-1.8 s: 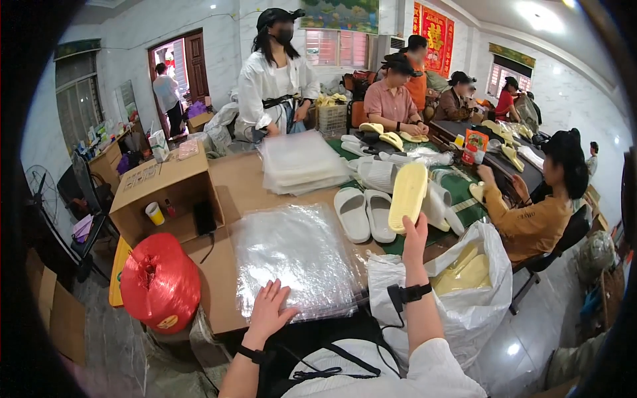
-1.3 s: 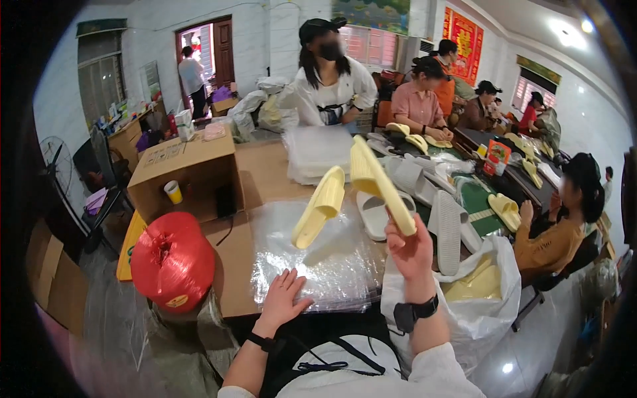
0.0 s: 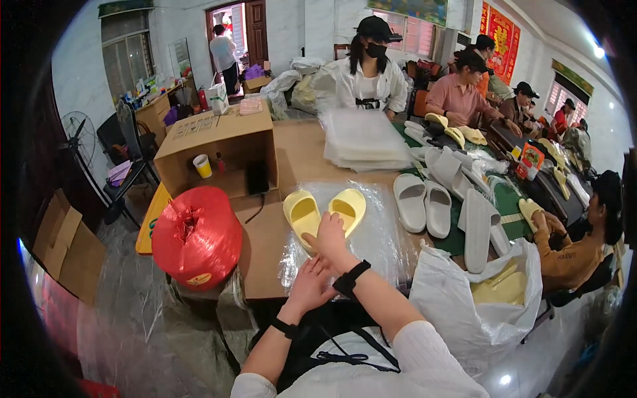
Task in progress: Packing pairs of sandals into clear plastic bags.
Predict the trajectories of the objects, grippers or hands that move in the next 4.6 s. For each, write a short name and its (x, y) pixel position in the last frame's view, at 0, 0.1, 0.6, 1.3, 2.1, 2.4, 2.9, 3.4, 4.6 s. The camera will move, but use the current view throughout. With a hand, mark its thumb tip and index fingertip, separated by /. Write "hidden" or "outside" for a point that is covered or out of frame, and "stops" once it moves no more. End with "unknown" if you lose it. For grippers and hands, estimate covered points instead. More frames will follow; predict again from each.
yellow sandal: (304, 219) (308, 217) (309, 212) (355, 217) (341, 242) (339, 242) (340, 241) (433, 273) (428, 282)
yellow sandal: (345, 211) (345, 211) (369, 202) (406, 193) (374, 238) (375, 236) (370, 230) (417, 270) (445, 273)
left hand: (335, 288)/(332, 268) (342, 288)/(339, 265) (338, 289)/(332, 265) (340, 287)/(334, 265) (341, 288)/(333, 261) (342, 289)/(335, 263) (342, 290)/(335, 266) (341, 290)/(341, 280) (342, 298)/(343, 283)
right hand: (304, 230)/(322, 217) (311, 224)/(332, 215) (317, 207)/(330, 204) (376, 222)/(378, 202) (352, 266)/(362, 245) (351, 242)/(367, 237) (349, 231)/(360, 233) (428, 276)/(421, 272) (427, 283)/(430, 268)

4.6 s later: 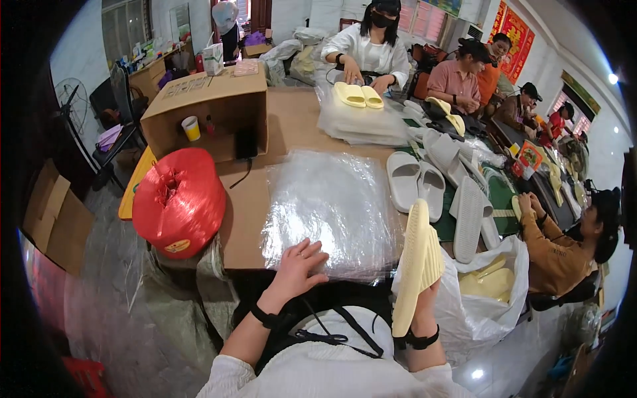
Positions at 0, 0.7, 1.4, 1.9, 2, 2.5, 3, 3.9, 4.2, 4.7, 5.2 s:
yellow sandal: (415, 267) (345, 300) (318, 231) (308, 199) (307, 198) (298, 206) (300, 208) stops
yellow sandal: (434, 259) (370, 271) (359, 235) (344, 202) (342, 200) (334, 213) (335, 214) stops
left hand: (324, 275)/(326, 258) (315, 241)/(319, 234) (345, 284)/(361, 277) (293, 270)/(290, 243) (281, 269)/(281, 247) (246, 275)/(253, 261) (275, 281)/(276, 275) (275, 248)/(266, 257) (271, 248)/(261, 236) (284, 252)/(267, 232) (294, 240)/(280, 226)
right hand: (414, 267)/(418, 251) (365, 296)/(364, 288) (340, 252)/(337, 242) (349, 269)/(349, 260) (388, 263)/(388, 256) (370, 275)/(364, 260) (377, 266)/(374, 263) (330, 277)/(324, 254) (356, 268)/(360, 245) (355, 265)/(361, 245) (351, 263)/(358, 247)

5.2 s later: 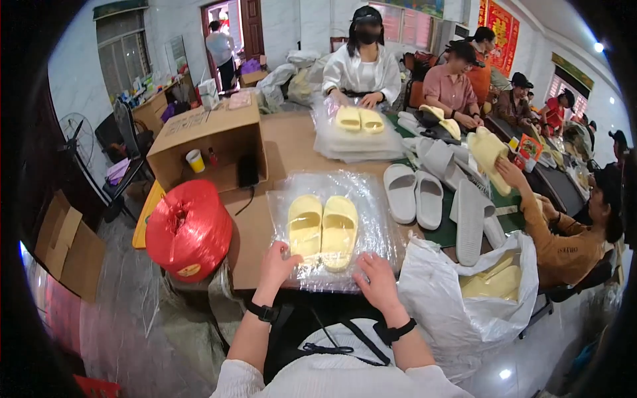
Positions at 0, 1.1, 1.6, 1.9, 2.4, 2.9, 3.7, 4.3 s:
yellow sandal: (305, 229) (329, 254) (155, 326) (215, 321) (239, 333) hidden hidden hidden
yellow sandal: (339, 232) (365, 239) (180, 317) (229, 322) hidden hidden hidden hidden
white sandal: (470, 222) (470, 222) (470, 222) (470, 222) (470, 222) (470, 222) (469, 197) (365, 213)
white sandal: (494, 225) (494, 225) (494, 225) (494, 225) (494, 225) (494, 225) (444, 182) (302, 226)
clear plastic bag: (323, 234) (340, 251) (164, 324) (218, 321) (239, 333) hidden hidden hidden
left hand: (299, 259)/(286, 246) (326, 298)/(322, 272) (173, 358)/(161, 339) (224, 338)/(217, 328) (241, 341)/(236, 336) (251, 303)/(245, 295) (336, 286)/(329, 259) (336, 285)/(330, 259)
right hand: (355, 276)/(361, 261) (336, 312)/(327, 297) (370, 269)/(369, 261) (368, 270)/(367, 266) (363, 274)/(361, 269) (451, 237)/(469, 225) (466, 246)/(464, 235) (395, 239)/(387, 235)

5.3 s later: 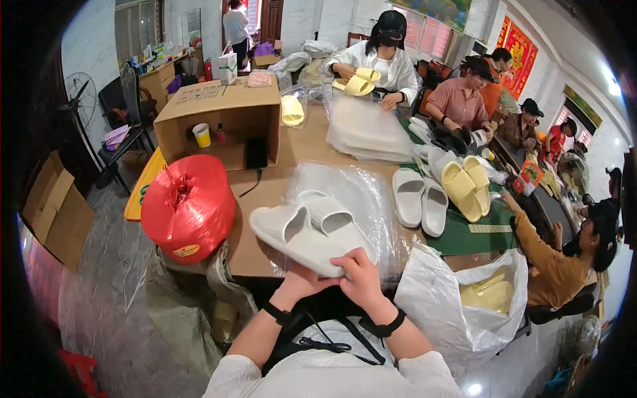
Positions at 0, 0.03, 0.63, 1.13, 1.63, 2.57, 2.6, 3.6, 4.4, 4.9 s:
white sandal: (299, 239) (301, 241) (300, 240) (329, 247) (357, 240) (343, 302) (346, 300) (328, 251) (311, 222) (310, 223)
white sandal: (340, 225) (340, 225) (338, 217) (368, 230) (389, 224) (381, 268) (383, 267) (371, 239) (349, 224) (349, 224)
clear plastic bag: (338, 214) (338, 214) (338, 214) (338, 214) (338, 214) (334, 216) (334, 215) (338, 228) (333, 229) (333, 230)
left hand: (336, 280)/(331, 258) (336, 279)/(331, 256) (336, 280)/(334, 253) (330, 284)/(330, 258) (328, 284)/(330, 257) (314, 250)/(320, 242) (314, 249)/(321, 242) (348, 279)/(367, 264) (275, 254)/(276, 250) (293, 274)/(292, 275)
right hand: (339, 276)/(336, 257) (339, 277)/(334, 260) (316, 237)/(327, 233) (346, 240)/(356, 241) (380, 238)/(381, 243) (369, 297)/(372, 291) (369, 295)/(373, 290) (351, 260)/(360, 258) (360, 307)/(358, 308) (381, 258)/(382, 258)

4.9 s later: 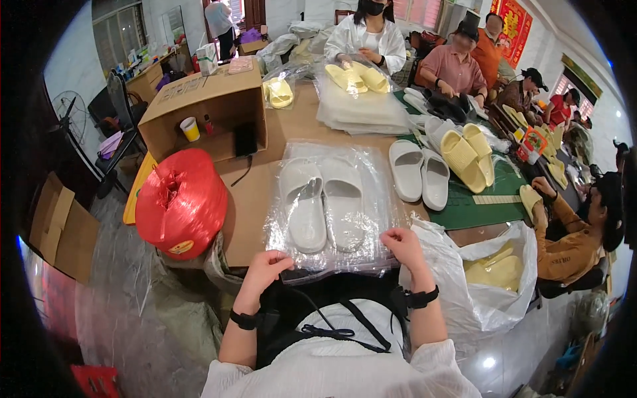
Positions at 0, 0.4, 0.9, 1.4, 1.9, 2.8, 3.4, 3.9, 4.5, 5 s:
white sandal: (304, 206) (304, 203) (306, 202) (308, 202) (314, 199) (181, 272) (218, 298) (237, 286) hidden hidden
white sandal: (343, 203) (348, 200) (346, 201) (347, 201) (352, 198) (225, 254) (238, 303) hidden hidden hidden
clear plastic bag: (328, 211) (330, 206) (330, 209) (329, 206) (331, 200) (194, 270) (223, 300) (237, 286) hidden hidden
left hand: (291, 260)/(291, 261) (275, 249)/(279, 247) (286, 254)/(285, 249) (287, 238)/(282, 232) (328, 238)/(325, 227) (180, 336)/(164, 317) (218, 312)/(216, 307) (240, 295)/(246, 301) (303, 267)/(300, 250) (322, 260)/(319, 239)
right hand: (382, 236)/(383, 236) (397, 221)/(394, 220) (389, 239)/(391, 231) (352, 254)/(352, 246) (356, 252)/(356, 245) (377, 243)/(376, 241) (372, 245)/(372, 243) (380, 248)/(380, 246) (404, 214)/(409, 206) (431, 195)/(436, 202)

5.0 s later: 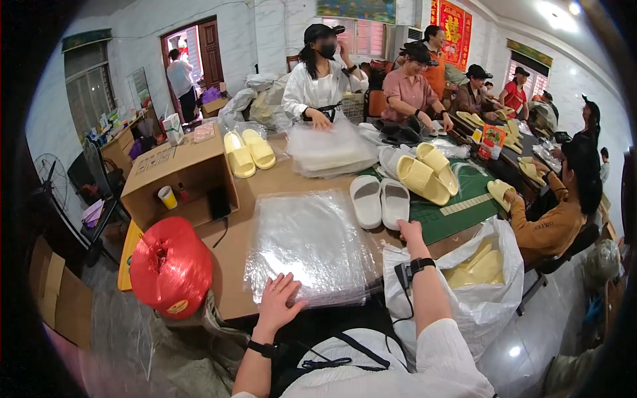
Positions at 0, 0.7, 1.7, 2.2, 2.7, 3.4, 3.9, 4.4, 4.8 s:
light grey sandal: (365, 201) (322, 181) (293, 251) (293, 250) (304, 235) (409, 269) (399, 277) (375, 290) (336, 318)
light grey sandal: (394, 203) (364, 174) (326, 234) (322, 229) (330, 221) (387, 277) (380, 279) (390, 275) (355, 272)
left hand: (305, 302)/(298, 284) (303, 304)/(295, 286) (304, 304)/(295, 285) (304, 304)/(297, 286) (309, 305)/(299, 285) (307, 295)/(305, 289) (307, 294)/(304, 287) (301, 288)/(300, 286) (292, 278)/(292, 281)
right hand: (395, 219)/(402, 224) (387, 208)/(377, 196) (350, 257)/(354, 243) (299, 249)/(315, 236) (321, 222)/(328, 226) (406, 276)/(401, 269) (401, 280)/(399, 272) (385, 283)/(383, 277) (365, 305)/(365, 296)

